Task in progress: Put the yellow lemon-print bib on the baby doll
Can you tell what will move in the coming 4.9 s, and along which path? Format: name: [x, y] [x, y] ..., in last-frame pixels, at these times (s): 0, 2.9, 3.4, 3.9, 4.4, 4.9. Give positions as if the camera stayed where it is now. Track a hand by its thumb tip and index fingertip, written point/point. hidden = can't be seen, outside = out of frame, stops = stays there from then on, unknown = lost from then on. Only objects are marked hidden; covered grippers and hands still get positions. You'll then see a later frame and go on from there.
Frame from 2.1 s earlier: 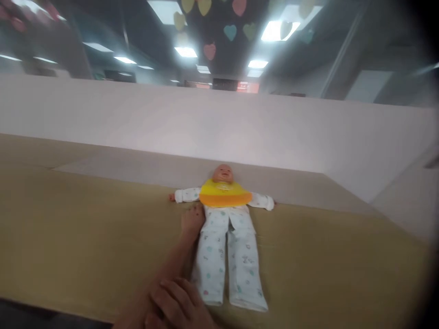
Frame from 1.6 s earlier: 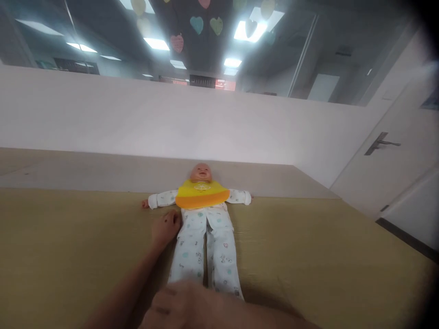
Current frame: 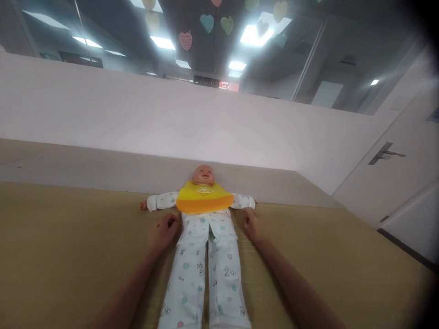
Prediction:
left hand: [175, 222]/[177, 224] [181, 195]/[177, 206] [182, 199]/[179, 214] [178, 231]/[174, 238] [173, 244]/[174, 239] [169, 241]/[172, 239]

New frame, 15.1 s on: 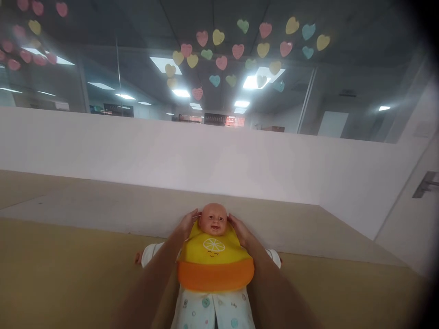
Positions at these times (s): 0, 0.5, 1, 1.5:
baby doll in white pajamas: [214, 294] outside outside outside
yellow lemon-print bib: [215, 257] [212, 326] outside outside
left hand: [201, 210]/[204, 213] [193, 243]/[199, 242] [186, 286]/[193, 264] [180, 317]/[196, 277]

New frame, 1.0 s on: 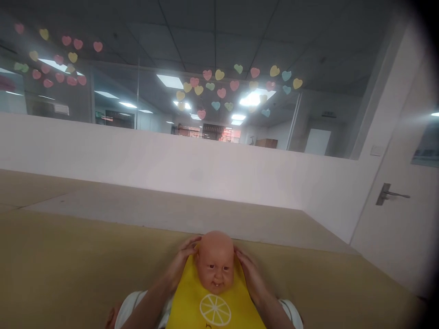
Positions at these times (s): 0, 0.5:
yellow lemon-print bib: [215, 313] outside
left hand: [198, 250]/[202, 238] [195, 267]/[203, 247]
right hand: [237, 253]/[232, 247] [239, 259]/[235, 258]

